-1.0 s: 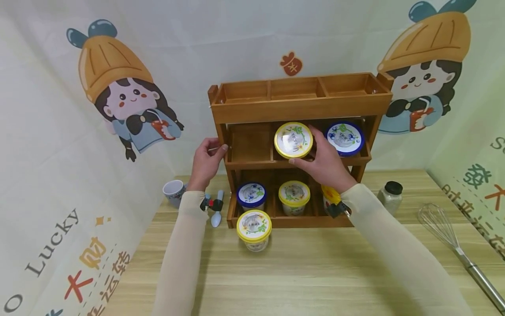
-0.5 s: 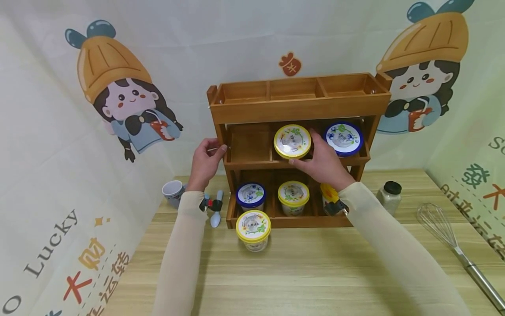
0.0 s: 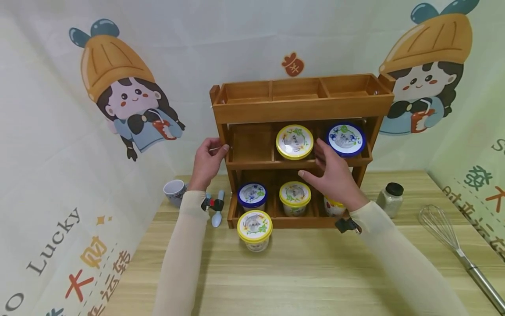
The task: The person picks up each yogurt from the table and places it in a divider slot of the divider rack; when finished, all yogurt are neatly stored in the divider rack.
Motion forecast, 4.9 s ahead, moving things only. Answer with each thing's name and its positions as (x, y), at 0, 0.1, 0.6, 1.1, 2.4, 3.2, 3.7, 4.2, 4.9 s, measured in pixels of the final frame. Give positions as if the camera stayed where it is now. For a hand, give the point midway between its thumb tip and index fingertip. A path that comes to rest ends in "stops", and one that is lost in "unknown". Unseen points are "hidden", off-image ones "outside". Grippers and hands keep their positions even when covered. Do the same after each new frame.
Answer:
yellow-lidded yogurt cup: (255, 230) (255, 230) (255, 230) (255, 230) (256, 227) (256, 189) (254, 157) (244, 145) (246, 143)
right hand: (299, 156) (299, 160) (287, 186) (265, 203) (252, 219) (254, 185) (253, 159) (243, 147) (244, 144)

